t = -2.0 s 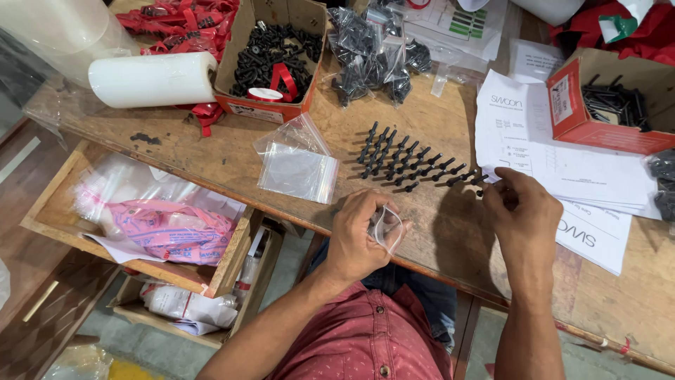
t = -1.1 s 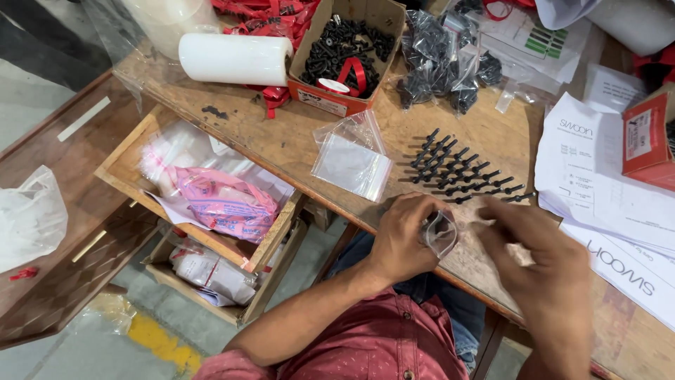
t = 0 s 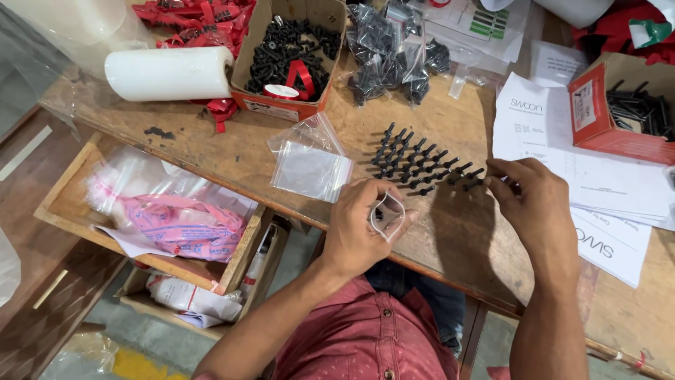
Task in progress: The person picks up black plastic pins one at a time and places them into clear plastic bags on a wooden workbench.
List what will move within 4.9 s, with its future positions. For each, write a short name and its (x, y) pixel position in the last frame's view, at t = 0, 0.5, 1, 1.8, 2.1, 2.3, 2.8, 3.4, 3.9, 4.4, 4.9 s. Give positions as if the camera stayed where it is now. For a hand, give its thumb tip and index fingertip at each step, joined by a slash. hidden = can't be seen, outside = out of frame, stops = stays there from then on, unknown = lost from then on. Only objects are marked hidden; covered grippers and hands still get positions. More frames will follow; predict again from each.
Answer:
small clear zip bag: (387, 217) (391, 225) (392, 230) (353, 208) (349, 188) (373, 210) (364, 218) (373, 242) (347, 212) (352, 195) (389, 221)
pair of black pins: (477, 183) (502, 179) (403, 222) hidden hidden hidden hidden hidden hidden hidden hidden
pair of black pins: hidden (459, 185) (459, 185) (459, 185) (459, 185) (459, 185) (459, 185) (463, 197) (475, 213) (487, 211) (386, 215)
left hand: (414, 219)/(398, 202) (420, 229)/(399, 208) (405, 230)/(394, 204) (367, 184)/(377, 181) (387, 198)/(378, 184) (410, 214)/(389, 194) (399, 221)/(379, 201) (408, 248)/(385, 224) (345, 171)/(363, 179) (383, 202)/(376, 195) (412, 222)/(396, 202)
right hand: (488, 182)/(491, 161) (510, 183)/(514, 165) (418, 229)/(418, 208) (452, 223)/(459, 208) (486, 213)/(495, 202) (502, 201)/(513, 185) (470, 187)/(473, 171) (467, 198)/(472, 185) (486, 237)/(491, 216) (494, 239)/(503, 220) (412, 222)/(415, 202)

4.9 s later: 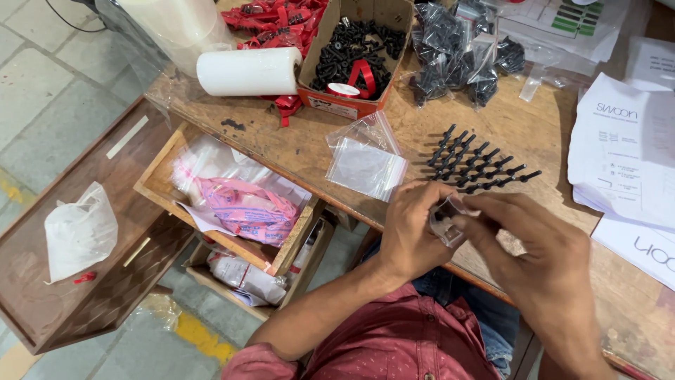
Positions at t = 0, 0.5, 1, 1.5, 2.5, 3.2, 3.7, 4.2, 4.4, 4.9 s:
small clear zip bag: (447, 221) (427, 210) (424, 212) (426, 213) (401, 206) (418, 204) (442, 214) (447, 214) stops
pair of black pins: (472, 188) (472, 188) (463, 190) (466, 195) (505, 204) (563, 228) (567, 233) (565, 234) (562, 234) (555, 233)
left hand: (472, 224)/(457, 202) (460, 209)/(437, 191) (454, 210)/(433, 192) (456, 212)/(435, 194) (404, 169)/(421, 172) (411, 168)/(434, 178) (428, 174)/(452, 200) (439, 168)/(462, 199) (439, 173)/(463, 198) (492, 231)/(467, 199)
right hand: (474, 223)/(479, 203) (492, 211)/(502, 192) (480, 193)/(483, 180) (496, 204)/(502, 186) (537, 229)/(549, 218) (584, 250)/(593, 243) (587, 256)/(591, 251) (585, 255)/(586, 252) (583, 255)/(588, 253) (579, 248)/(589, 237)

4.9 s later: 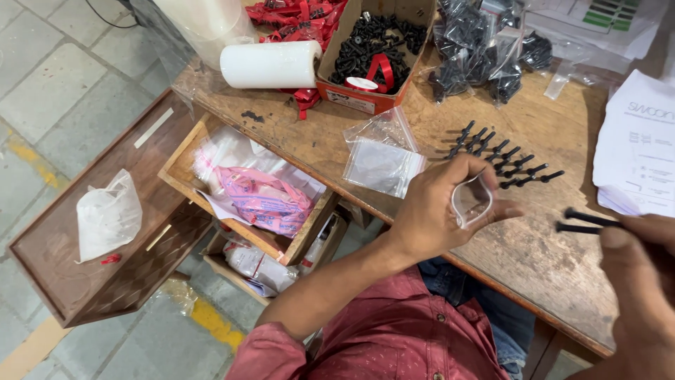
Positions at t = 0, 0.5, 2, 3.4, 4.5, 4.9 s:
small clear zip bag: (471, 202) (449, 191) (417, 182) (419, 181) stops
pair of black pins: hidden hidden hidden (461, 159) (473, 168) (419, 174)
left hand: (516, 218)/(491, 186) (486, 196)/(464, 173) (452, 175)/(426, 160) (449, 174)/(427, 159) (449, 178)/(426, 163) (446, 185)/(427, 162)
right hand: (609, 241)/(622, 231) (527, 181)/(539, 162) (487, 171)/(491, 158) (470, 161)/(476, 150) (484, 178)/(489, 159) (438, 180)/(438, 160)

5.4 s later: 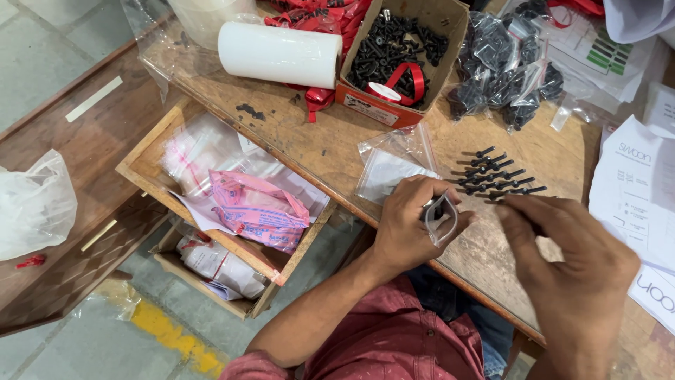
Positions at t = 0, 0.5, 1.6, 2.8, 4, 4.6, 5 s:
pair of black pins: hidden hidden hidden (542, 211) (509, 212) hidden hidden
right hand: (504, 213)/(510, 196) (500, 206)/(505, 190) (507, 205)/(506, 189) (563, 224)/(572, 207) (522, 223)/(526, 207) (499, 219)/(501, 200) (556, 229)/(563, 214)

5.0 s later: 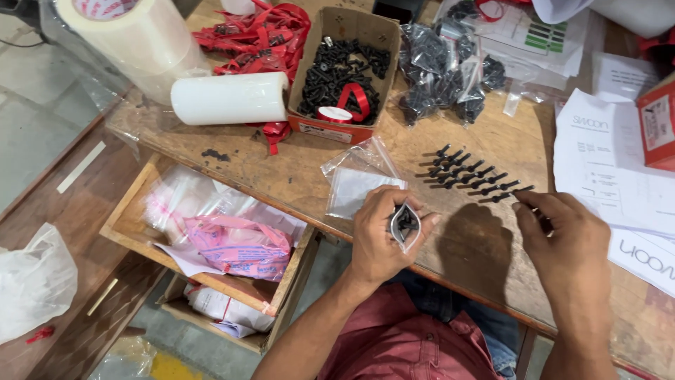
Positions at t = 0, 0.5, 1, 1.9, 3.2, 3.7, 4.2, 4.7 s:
small clear zip bag: (405, 227) (403, 227) (406, 227) (401, 231) (403, 229) (407, 226) (415, 220) (401, 209)
pair of black pins: (499, 195) (495, 190) (498, 195) (401, 220) hidden hidden hidden hidden
left hand: (434, 220)/(413, 206) (434, 218)/(415, 205) (439, 218)/(416, 206) (428, 222)/(412, 205) (421, 221)/(414, 200) (436, 221)/(418, 201) (458, 222)/(429, 204) (432, 206)/(412, 190)
right hand: (518, 208)/(522, 192) (507, 197)/(512, 185) (503, 203)/(507, 187) (423, 232)/(410, 212) (419, 229)/(414, 208) (445, 219)/(445, 202) (528, 219)/(537, 207) (471, 193)/(474, 174)

